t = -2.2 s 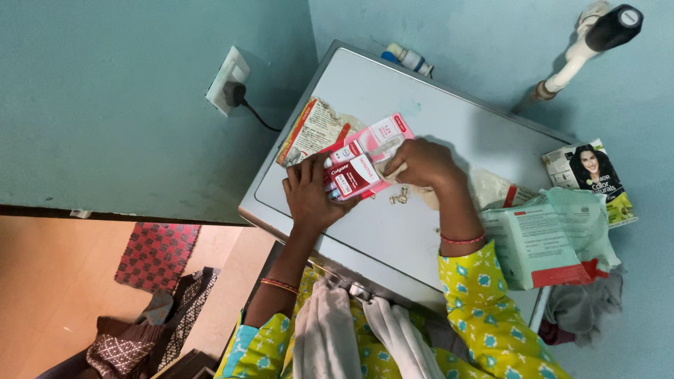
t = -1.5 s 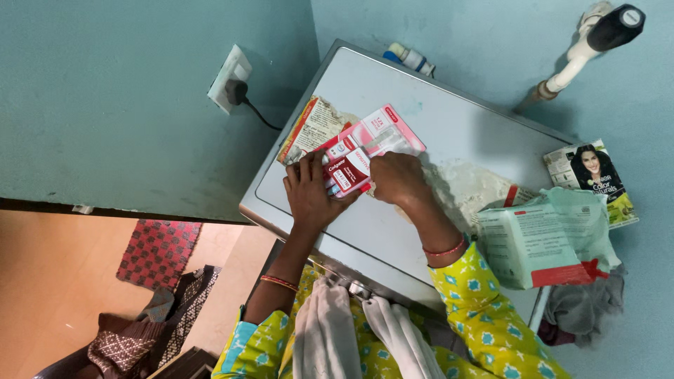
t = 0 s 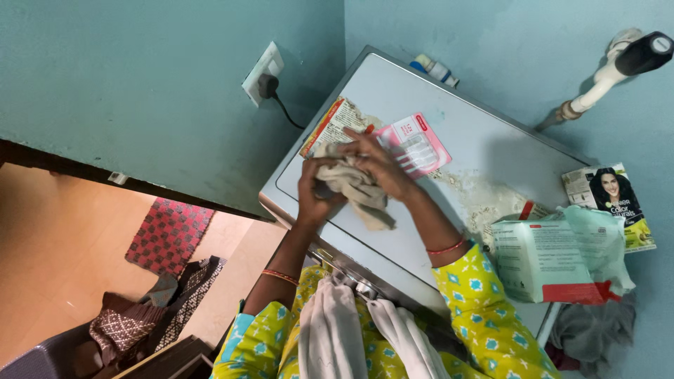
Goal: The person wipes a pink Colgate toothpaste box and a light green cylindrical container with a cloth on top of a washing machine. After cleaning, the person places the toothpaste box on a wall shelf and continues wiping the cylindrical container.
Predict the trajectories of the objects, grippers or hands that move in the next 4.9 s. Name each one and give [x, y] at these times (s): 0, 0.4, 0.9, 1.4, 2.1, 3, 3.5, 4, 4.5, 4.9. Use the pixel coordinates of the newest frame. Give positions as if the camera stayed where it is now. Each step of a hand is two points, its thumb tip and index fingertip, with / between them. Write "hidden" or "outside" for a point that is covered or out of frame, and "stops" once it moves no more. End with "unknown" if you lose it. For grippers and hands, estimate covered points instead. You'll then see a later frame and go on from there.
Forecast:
pink Colgate toothbrush and toothpaste pack: [394, 156] [386, 162] [386, 159] [388, 160] [390, 158] [391, 165] [404, 166] [376, 167] [375, 175] [371, 168]
beige cleaning cloth: [356, 187] [326, 185] [331, 194] [329, 195] [332, 199] [328, 204] [327, 207] [350, 144] [357, 200] [337, 187]
left hand: [345, 198]/[331, 163] [329, 168]/[309, 136] [343, 204]/[344, 167] [345, 202]/[342, 169] [353, 203]/[350, 176] [342, 210]/[346, 181] [317, 193]/[315, 182] [389, 156]/[393, 121] [391, 222]/[403, 200] [375, 179]/[373, 161]
right hand: [359, 163]/[346, 136] [364, 168]/[352, 156] [363, 157]/[354, 150] [364, 156]/[355, 150] [367, 154]/[358, 145] [378, 210]/[356, 172] [386, 195]/[375, 160] [412, 131]/[392, 126] [379, 146]/[389, 115] [382, 152]/[365, 134]

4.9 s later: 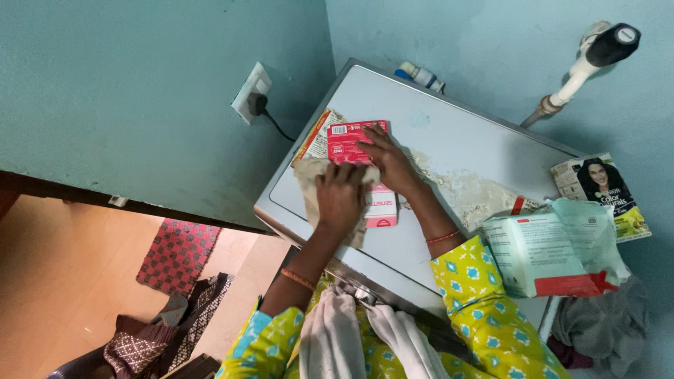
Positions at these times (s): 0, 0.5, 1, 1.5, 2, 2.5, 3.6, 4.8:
pink Colgate toothbrush and toothpaste pack: [363, 175] [365, 180] [365, 189] [361, 182] [361, 185] [360, 185] [360, 178] [345, 172]
beige cleaning cloth: [331, 196] [343, 212] [319, 163] [404, 141] [369, 151] [363, 146] [370, 192] [450, 197]
left hand: [367, 185]/[364, 167] [375, 234]/[389, 215] [324, 139]/[314, 130] [378, 198]/[336, 156] [383, 223]/[335, 174] [382, 224]/[322, 173] [364, 215]/[325, 170] [303, 185]/[316, 187]
right hand: [373, 158]/[355, 142] [380, 162]/[358, 153] [368, 162]/[361, 132] [395, 158]/[390, 117] [363, 180]/[342, 152] [348, 162]/[335, 138] [357, 221]/[345, 200] [486, 203]/[470, 171]

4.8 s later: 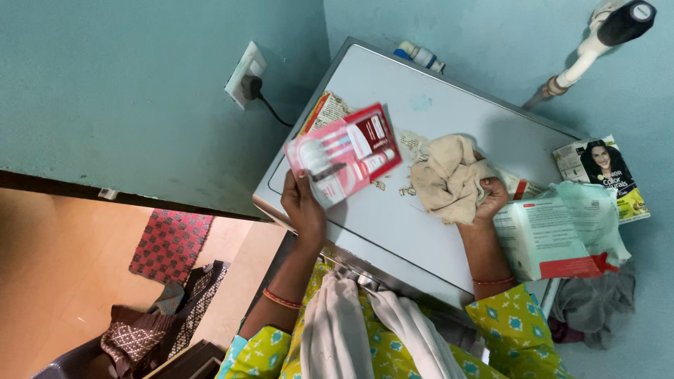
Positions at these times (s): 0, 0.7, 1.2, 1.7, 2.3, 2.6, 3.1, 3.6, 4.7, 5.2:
pink Colgate toothbrush and toothpaste pack: [343, 156] [353, 172] [365, 164] [363, 166] [363, 161] [356, 165] [362, 162] [367, 158] [363, 162] [364, 165]
beige cleaning cloth: [450, 179] [422, 154] [347, 160] [367, 177] [341, 188] [418, 170] [387, 189] [373, 149] [368, 160] [355, 162]
left hand: [301, 170]/[314, 172] [360, 204]/[318, 150] [346, 200]/[313, 150] [346, 207]/[302, 149] [331, 200]/[304, 145] [363, 197]/[321, 146] [360, 193]/[328, 146] [344, 180]/[323, 140] [342, 183]/[296, 133] [337, 209]/[292, 130]
right hand: [487, 184]/[470, 151] [435, 162]/[426, 141] [328, 178]/[321, 150] [371, 182]/[352, 163] [343, 205]/[332, 183] [414, 174]/[406, 155] [385, 200]/[375, 183] [348, 166]/[342, 141] [349, 184]/[338, 162] [353, 172]/[340, 152]

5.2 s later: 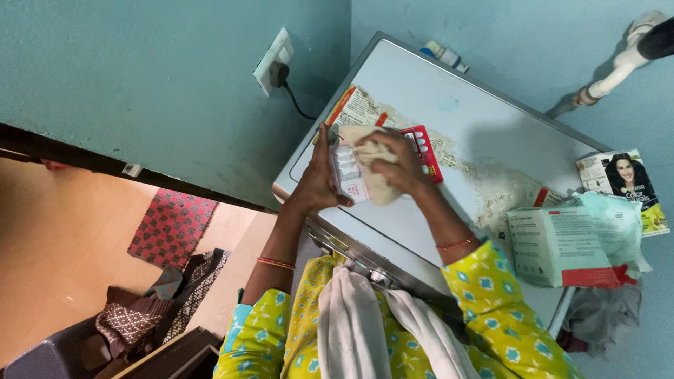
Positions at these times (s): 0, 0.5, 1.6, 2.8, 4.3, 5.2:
beige cleaning cloth: [377, 161] [369, 173] [390, 156] [385, 156] [388, 154] [373, 155]
left hand: [353, 207]/[318, 123] [343, 201]/[323, 122] [372, 195]/[354, 144] [361, 191]/[346, 140] [364, 185]/[347, 141] [356, 187]/[344, 142]
right hand: [375, 171]/[363, 150] [350, 212]/[336, 190] [372, 169]/[370, 146] [368, 162]/[364, 141] [376, 170]/[376, 139] [361, 164]/[356, 139]

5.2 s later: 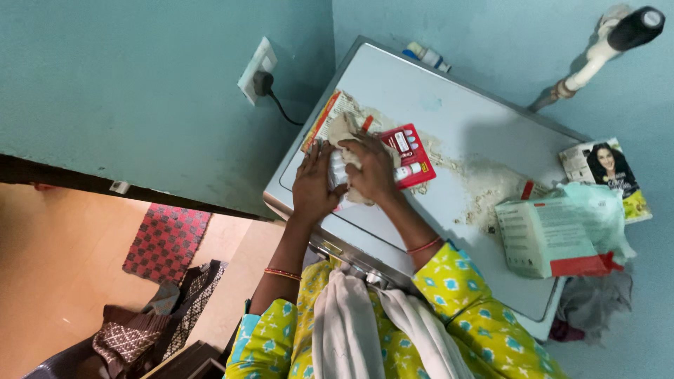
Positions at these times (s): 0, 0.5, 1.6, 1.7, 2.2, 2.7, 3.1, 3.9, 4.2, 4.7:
beige cleaning cloth: [359, 156] [378, 185] [378, 199] [393, 199] [423, 207] [379, 166] [293, 142] [316, 207] [356, 223] [384, 226]
left hand: [345, 188]/[330, 145] [348, 186]/[329, 144] [341, 209]/[330, 143] [341, 210]/[333, 144] [343, 211]/[332, 144] [351, 193]/[319, 132] [299, 156]/[279, 129] [346, 218]/[339, 195] [385, 238]/[388, 214] [405, 250]/[417, 225]
right hand: [348, 165]/[342, 141] [364, 215]/[357, 188] [357, 225]/[342, 193] [373, 226]/[359, 196] [393, 217]/[387, 194] [383, 172]/[375, 137] [357, 168]/[351, 144] [355, 172]/[349, 153] [373, 183]/[362, 143] [404, 186]/[402, 126]

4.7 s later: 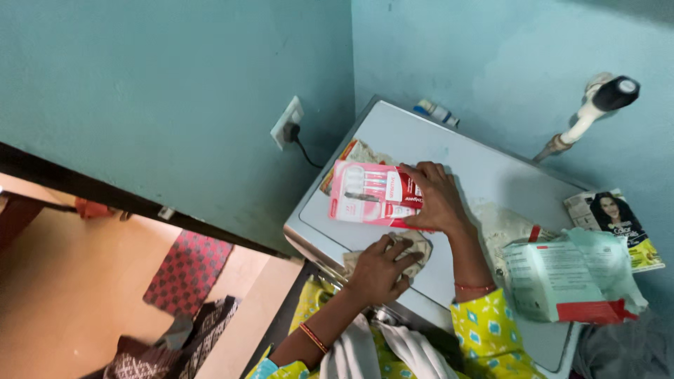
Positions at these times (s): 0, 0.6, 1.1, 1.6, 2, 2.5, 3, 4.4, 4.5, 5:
pink Colgate toothbrush and toothpaste pack: [381, 195] [466, 170] [570, 158] [665, 121] outside outside outside outside outside hidden
beige cleaning cloth: [388, 256] [424, 259] hidden hidden hidden hidden hidden [424, 238] stops
left hand: [407, 280]/[418, 256] [445, 236]/[449, 217] [465, 212]/[478, 197] [467, 182]/[492, 147] outside outside outside outside [456, 21]/outside [428, 167]/[440, 144]
right hand: [407, 220]/[404, 166] [448, 214]/[528, 176] [486, 205]/[609, 191] [560, 200]/outside [631, 102]/outside outside outside outside outside [498, 169]/[535, 134]

